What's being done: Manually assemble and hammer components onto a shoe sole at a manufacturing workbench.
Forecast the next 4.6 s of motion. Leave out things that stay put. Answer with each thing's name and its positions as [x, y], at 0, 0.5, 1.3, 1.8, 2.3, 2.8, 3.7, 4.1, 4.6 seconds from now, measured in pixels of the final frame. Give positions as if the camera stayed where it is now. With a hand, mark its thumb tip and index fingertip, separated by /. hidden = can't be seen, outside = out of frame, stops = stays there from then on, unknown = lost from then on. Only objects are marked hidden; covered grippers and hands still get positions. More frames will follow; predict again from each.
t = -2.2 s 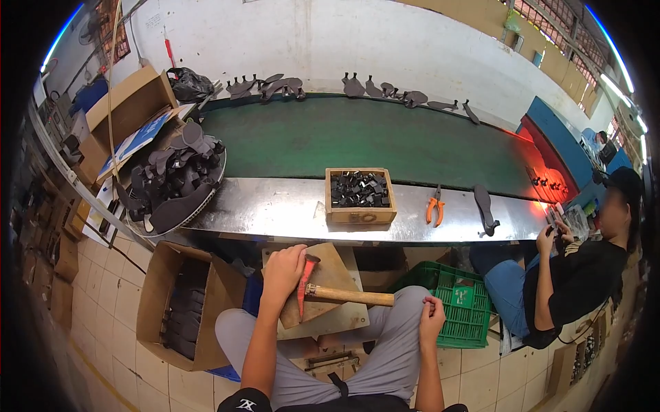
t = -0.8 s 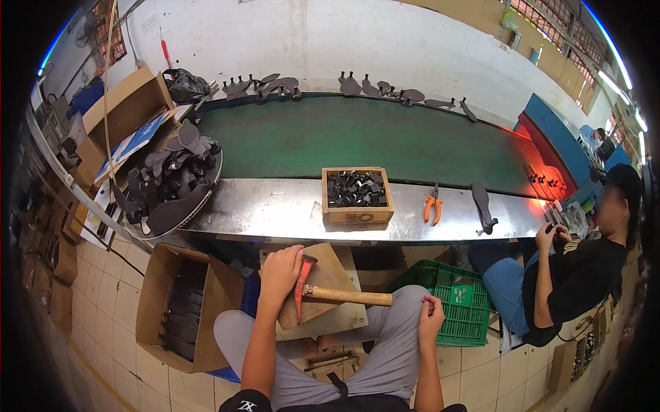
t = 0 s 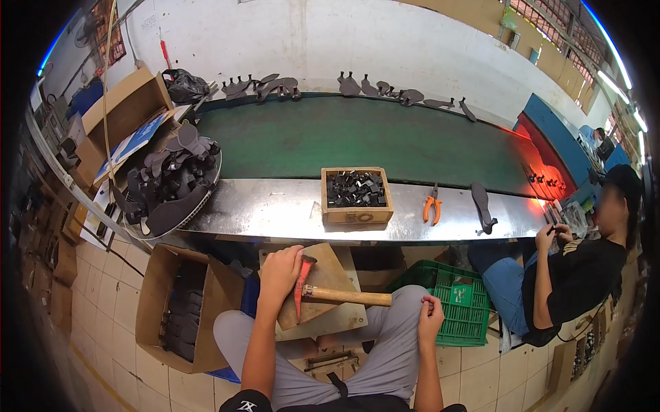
dark high-heel shoe sole: [482, 206] [482, 206] [482, 206] [492, 210] [263, 253] [172, 182] [179, 184] stops
left hand: [300, 253]/[299, 249] [300, 253]/[300, 250] [290, 254]/[290, 251] [312, 249]/[311, 246] [302, 246]/[314, 233] [181, 188]/[175, 175] [319, 212]/[312, 203] [354, 241]/[349, 219] [349, 243]/[345, 232]
right hand: [426, 302]/[425, 298] [426, 302]/[425, 298] [482, 241]/[492, 232] [493, 223]/[497, 221] [378, 288]/[356, 261] [410, 285]/[406, 282] [403, 296]/[401, 294] stops

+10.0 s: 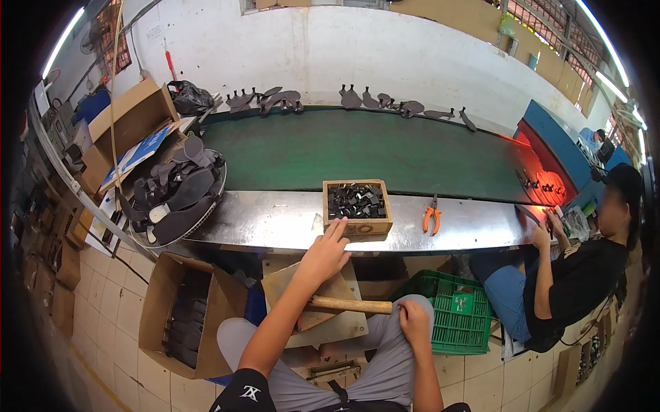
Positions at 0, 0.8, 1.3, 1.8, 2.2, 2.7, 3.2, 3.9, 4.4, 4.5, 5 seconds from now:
red-headed hammer with wooden handle: [332, 303] [332, 303] [332, 303] [332, 303] [357, 305] [382, 305] [455, 344] [413, 306] [356, 270] [341, 258] [311, 273]
dark high-heel shoe sole: [530, 216] [530, 216] [530, 216] [476, 217] [325, 302] [302, 330] [327, 308] [327, 308] [313, 311] [316, 313] [321, 320]
small black heel tip: hidden hidden hidden hidden hidden hidden hidden [369, 317] [326, 281] [316, 271] hidden
left hand: [348, 254]/[346, 243] [349, 254]/[346, 243] [351, 255]/[348, 245] [352, 246]/[355, 233] [334, 282]/[344, 255] [307, 276]/[298, 252] [340, 196]/[340, 195] [361, 330]/[367, 323] [307, 269]/[300, 259] [310, 274]/[302, 263] [309, 283]/[303, 271]
right hand: [403, 309]/[402, 305] [401, 309]/[404, 307] [439, 280]/[436, 281] [478, 231]/[483, 226] [366, 314]/[347, 275] [398, 329]/[402, 305] [440, 341]/[427, 342] [380, 325]/[373, 313] [334, 287]/[333, 280] [322, 275]/[321, 267] [321, 281]/[313, 270]

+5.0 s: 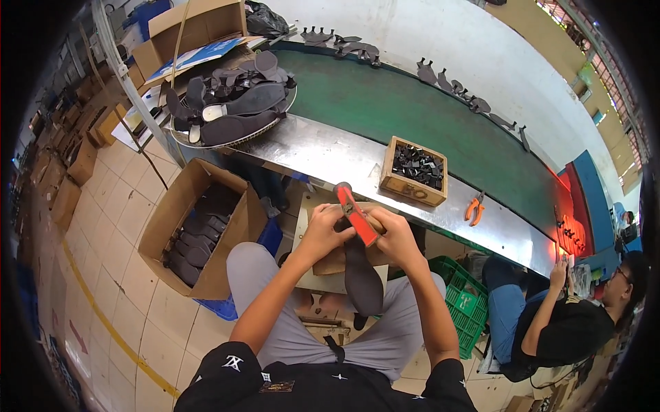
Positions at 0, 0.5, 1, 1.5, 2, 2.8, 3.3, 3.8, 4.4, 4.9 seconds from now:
red-headed hammer with wooden handle: [363, 217] [367, 214] [356, 217] [391, 234] [381, 234] [357, 248] [359, 257] stops
dark high-heel shoe sole: [360, 268] [362, 268] [361, 272] [360, 271] [364, 271] [363, 334] [361, 370] [369, 265] [284, 138] [284, 138]
small black heel tip: hidden hidden hidden [355, 219] hidden hidden [389, 345] hidden hidden hidden
square tan hammering block: [344, 245] [344, 245] [344, 245] [344, 245] [344, 245] [344, 245] [344, 245] [344, 245] [344, 245] [350, 232]
left hand: [353, 227]/[352, 214] [357, 225]/[354, 212] [353, 226]/[352, 211] [354, 228]/[355, 216] [359, 243]/[332, 187] [374, 314]/[365, 311] [385, 354]/[391, 373] [351, 215]/[349, 215] [298, 179]/[291, 175] [319, 199]/[328, 202]
right hand: [368, 229]/[365, 215] [367, 225]/[365, 212] [364, 228]/[363, 216] [385, 253]/[388, 237] [380, 255]/[383, 238] [367, 260]/[364, 235] [395, 351]/[385, 337] [426, 283]/[422, 269] [429, 296]/[422, 292] [383, 227]/[373, 215]

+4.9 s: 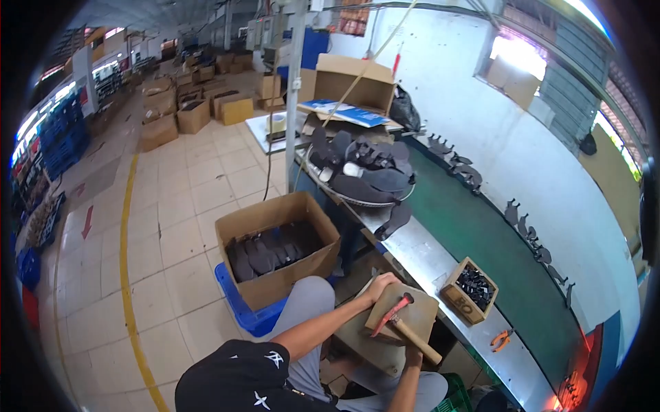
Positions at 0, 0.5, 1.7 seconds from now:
square tan hammering block: [403, 314] [408, 320] [418, 324]
left hand: [393, 278]/[398, 284] [396, 280]/[403, 288] [419, 283]/[419, 282]
right hand: [426, 326]/[423, 314] [422, 367]/[423, 358] [423, 354]/[418, 348]

